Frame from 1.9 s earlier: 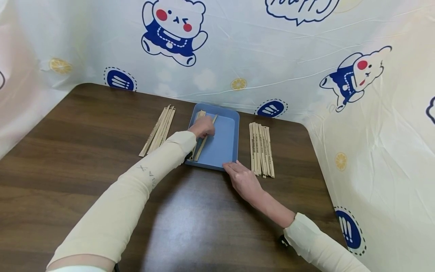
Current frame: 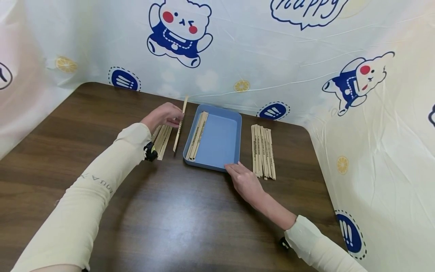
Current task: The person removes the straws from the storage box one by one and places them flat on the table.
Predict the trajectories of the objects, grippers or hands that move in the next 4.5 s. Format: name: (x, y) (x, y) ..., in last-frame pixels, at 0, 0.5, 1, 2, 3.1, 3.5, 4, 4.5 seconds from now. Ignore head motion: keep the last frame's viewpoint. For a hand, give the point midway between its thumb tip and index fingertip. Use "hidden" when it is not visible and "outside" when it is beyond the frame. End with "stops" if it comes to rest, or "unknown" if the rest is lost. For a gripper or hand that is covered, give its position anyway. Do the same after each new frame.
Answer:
paper-wrapped straw: (181, 125) (169, 125) (163, 126) (160, 131) hidden hidden hidden hidden
left hand: (176, 115) (163, 117) (160, 118) (157, 122) (193, 116) (201, 119) (204, 121) (204, 120)

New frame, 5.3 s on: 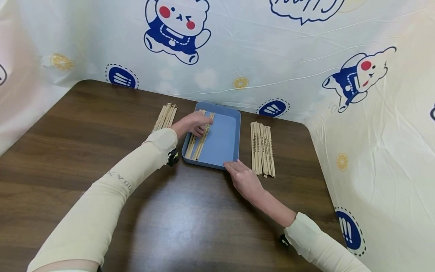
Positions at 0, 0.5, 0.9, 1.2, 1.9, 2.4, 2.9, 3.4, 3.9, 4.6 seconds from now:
paper-wrapped straw: (203, 137) (203, 137) (203, 138) (203, 137) (204, 136) (204, 132) (202, 130) (195, 126) (182, 125) (168, 127)
left hand: (203, 119) (202, 126) (200, 127) (200, 129) (198, 128) (201, 127) (200, 120) (191, 114) (177, 113) (164, 114)

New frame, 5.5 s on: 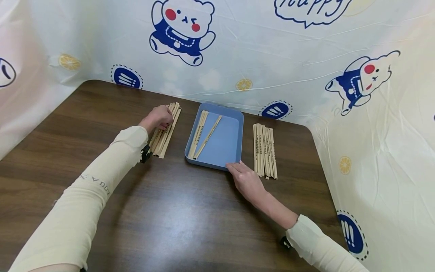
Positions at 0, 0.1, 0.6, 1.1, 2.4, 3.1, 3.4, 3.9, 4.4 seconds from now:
left hand: (164, 120) (164, 120) (168, 120) (193, 120) (205, 131) (207, 135) (204, 131) (205, 131) (206, 122)

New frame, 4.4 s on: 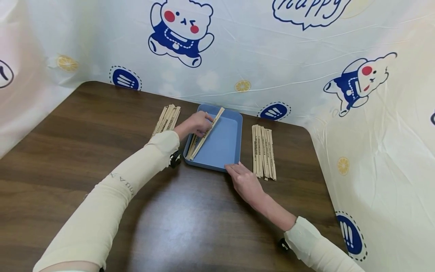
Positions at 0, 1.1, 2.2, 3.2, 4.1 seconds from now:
paper-wrapped straw: (207, 134) (174, 127) (163, 132) hidden hidden
left hand: (205, 124) (171, 114) (156, 121) (182, 111) (205, 117)

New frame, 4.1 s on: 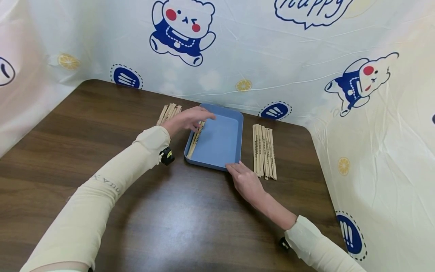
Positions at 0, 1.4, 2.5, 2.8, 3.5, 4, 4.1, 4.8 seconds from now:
paper-wrapped straw: (198, 135) (201, 138) (205, 138) (205, 138) (206, 137) (203, 131) (201, 129) (180, 129)
left hand: (206, 116) (210, 119) (205, 131) (203, 133) (201, 130) (201, 120) (198, 118) (175, 117)

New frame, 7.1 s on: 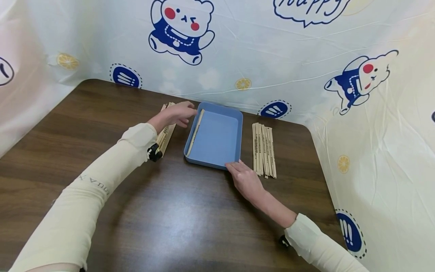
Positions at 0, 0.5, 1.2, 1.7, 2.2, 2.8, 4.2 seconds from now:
paper-wrapped straw: (195, 133) (195, 133) (196, 134) (201, 136) (203, 136) (203, 136) (206, 133)
left hand: (189, 109) (203, 109) (210, 114) (205, 114) (205, 124) (204, 130) (203, 126)

